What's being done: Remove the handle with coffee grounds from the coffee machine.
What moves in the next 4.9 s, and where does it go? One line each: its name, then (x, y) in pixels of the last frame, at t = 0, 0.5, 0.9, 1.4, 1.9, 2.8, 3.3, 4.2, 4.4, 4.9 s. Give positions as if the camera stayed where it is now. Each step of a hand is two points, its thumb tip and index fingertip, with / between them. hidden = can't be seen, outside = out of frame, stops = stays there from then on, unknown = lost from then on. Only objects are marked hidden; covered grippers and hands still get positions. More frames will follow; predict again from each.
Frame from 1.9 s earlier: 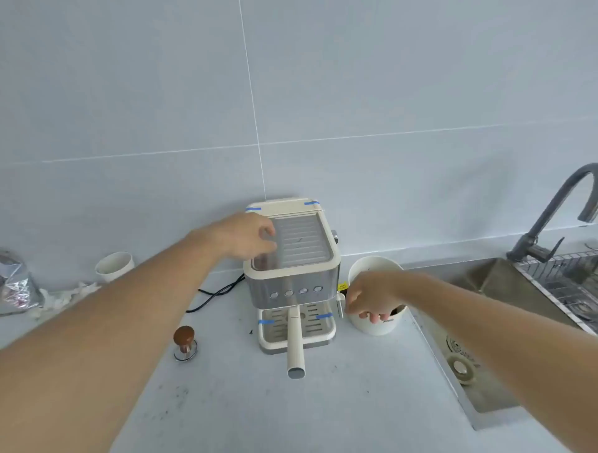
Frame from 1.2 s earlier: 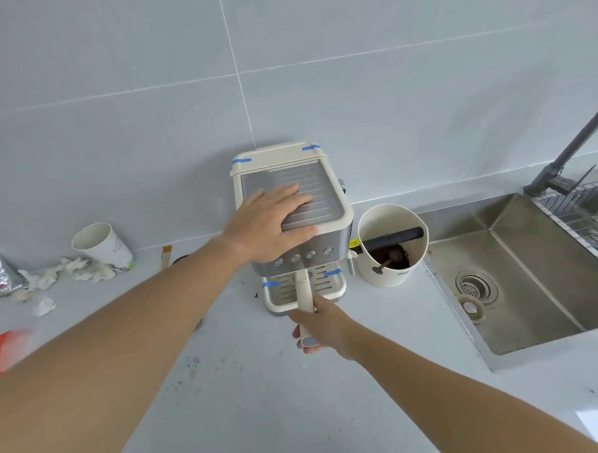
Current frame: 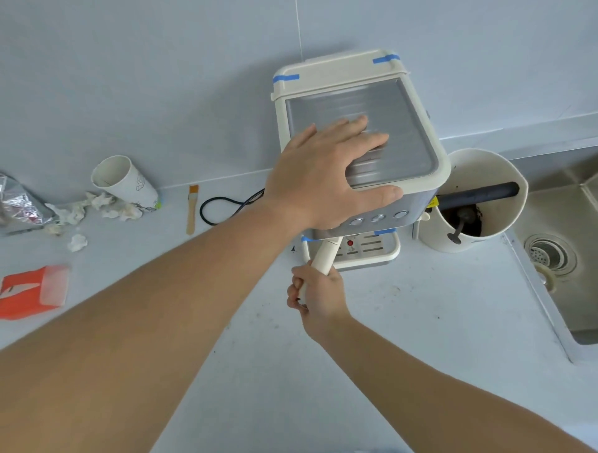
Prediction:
cream-handled portafilter: (325, 257) (303, 251) (319, 269) (361, 319) (457, 349) outside (590, 217) (519, 205) (532, 203) (539, 200)
left hand: (398, 187)/(386, 131) (397, 187)/(386, 133) (397, 188)/(387, 133) (393, 178)/(386, 133) (395, 175)/(373, 127) (430, 147)/(404, 137) (420, 142)/(398, 118) (423, 131)/(396, 120) stops
right hand: (293, 279)/(307, 275) (273, 250)/(283, 253) (283, 283)/(294, 283) (326, 351)/(342, 346) (415, 386)/(433, 381) (576, 269)/(544, 287) (540, 244)/(525, 233) (499, 242)/(498, 218) (505, 230)/(502, 222) (509, 222)/(500, 221)

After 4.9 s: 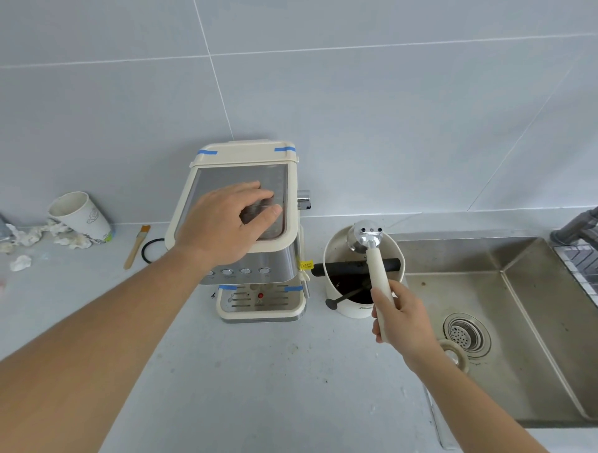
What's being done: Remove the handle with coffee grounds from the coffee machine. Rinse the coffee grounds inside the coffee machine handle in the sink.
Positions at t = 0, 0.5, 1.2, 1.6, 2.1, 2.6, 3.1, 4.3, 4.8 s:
cream-handled portafilter: (377, 274) (375, 278) (385, 287) (384, 304) (444, 301) outside outside outside outside
left hand: (274, 206)/(272, 193) (273, 205)/(271, 193) (274, 210)/(272, 192) (274, 214)/(270, 193) (306, 223)/(305, 211) (585, 281)/(591, 292) outside outside outside
right hand: (373, 292)/(369, 290) (365, 296)/(376, 293) (364, 312)/(358, 292) (372, 328)/(354, 311) (432, 330)/(415, 318) outside outside outside outside

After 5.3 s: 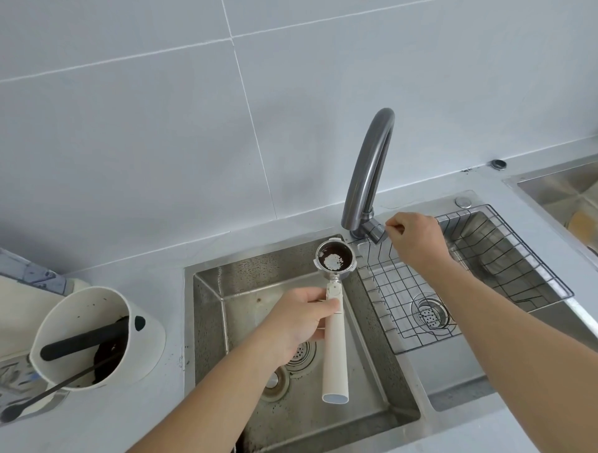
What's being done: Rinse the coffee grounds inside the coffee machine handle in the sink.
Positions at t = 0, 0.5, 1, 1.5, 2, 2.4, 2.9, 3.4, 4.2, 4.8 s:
cream-handled portafilter: (335, 320) (332, 318) (330, 318) (336, 314) (331, 315) (323, 316) (319, 312) (319, 311) (321, 316) (325, 312)
left hand: (338, 305)/(344, 300) (337, 303)/(343, 300) (338, 301)/(346, 301) (341, 298)/(352, 298) (341, 297)/(347, 297) (334, 302)/(342, 305) (330, 297)/(338, 297) (329, 295)/(337, 292) (330, 298)/(338, 300) (334, 295)/(339, 300)

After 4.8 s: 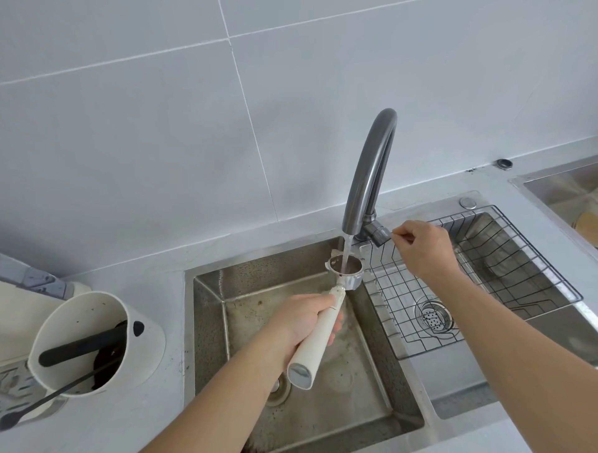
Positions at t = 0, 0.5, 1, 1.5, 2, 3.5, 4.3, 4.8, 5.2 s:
cream-handled portafilter: (326, 318) (310, 320) (322, 313) (326, 321) (313, 332) (323, 327) (316, 328) (309, 326) (302, 325)
left hand: (335, 300)/(340, 306) (322, 301)/(331, 296) (330, 299)/(340, 299) (333, 304)/(340, 311) (324, 315)/(328, 317) (328, 308)/(336, 311) (324, 310)/(327, 315) (319, 309)/(327, 312) (314, 306)/(322, 305)

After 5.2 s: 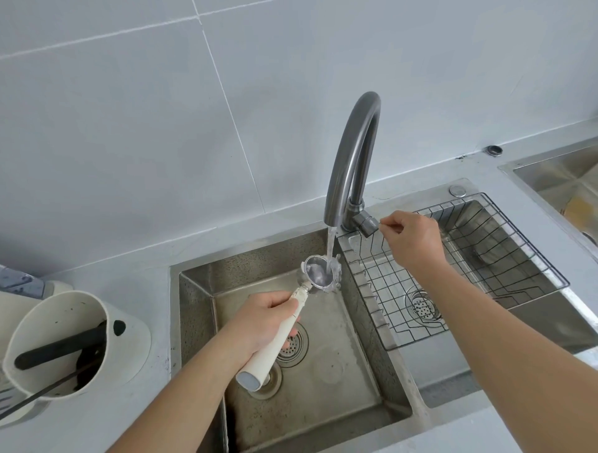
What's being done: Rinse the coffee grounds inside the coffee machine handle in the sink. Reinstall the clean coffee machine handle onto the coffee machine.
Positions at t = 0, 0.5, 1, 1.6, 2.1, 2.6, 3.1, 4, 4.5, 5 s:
cream-handled portafilter: (287, 320) (271, 289) (262, 291) (243, 309) (234, 326) (245, 373) (218, 427) outside outside outside
gray faucet lever: (382, 223) (381, 222) (368, 218) (367, 218) (371, 218) (372, 223) (372, 223) (372, 223) (372, 223) hidden
left hand: (299, 300)/(307, 299) (279, 291)/(280, 268) (268, 295)/(268, 271) (251, 314)/(251, 290) (243, 329)/(244, 305) (248, 349)/(259, 343) (219, 397)/(234, 395) outside outside outside
right hand: (384, 223)/(382, 226) (383, 221)/(381, 225) (374, 213)/(367, 225) (372, 215)/(373, 227) (371, 218)/(368, 218) (334, 345)/(327, 345) outside/(213, 445) outside outside outside

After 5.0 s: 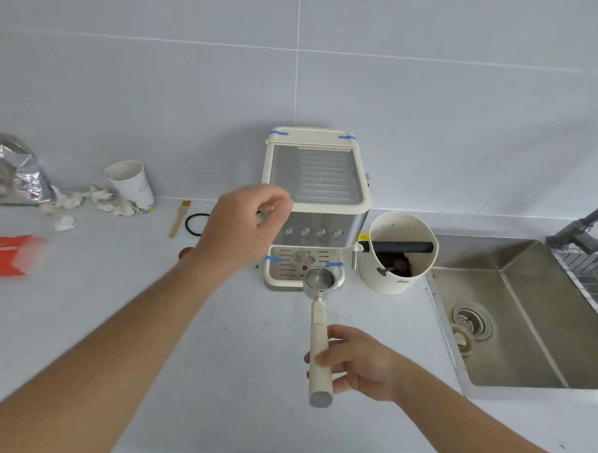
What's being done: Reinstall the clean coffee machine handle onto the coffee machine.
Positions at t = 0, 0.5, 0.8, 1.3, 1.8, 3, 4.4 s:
cream-handled portafilter: (319, 334) (302, 305) (299, 294) (288, 271) (268, 257) (288, 267) (302, 272)
left hand: (285, 202)/(288, 208) (326, 182)/(326, 169) (326, 179)/(327, 165) stops
right hand: (317, 367)/(310, 349) (295, 333)/(289, 314) (293, 315)/(289, 294) (272, 289)/(276, 271) (246, 259)/(260, 251) (267, 277)/(275, 261) (306, 271)/(299, 270)

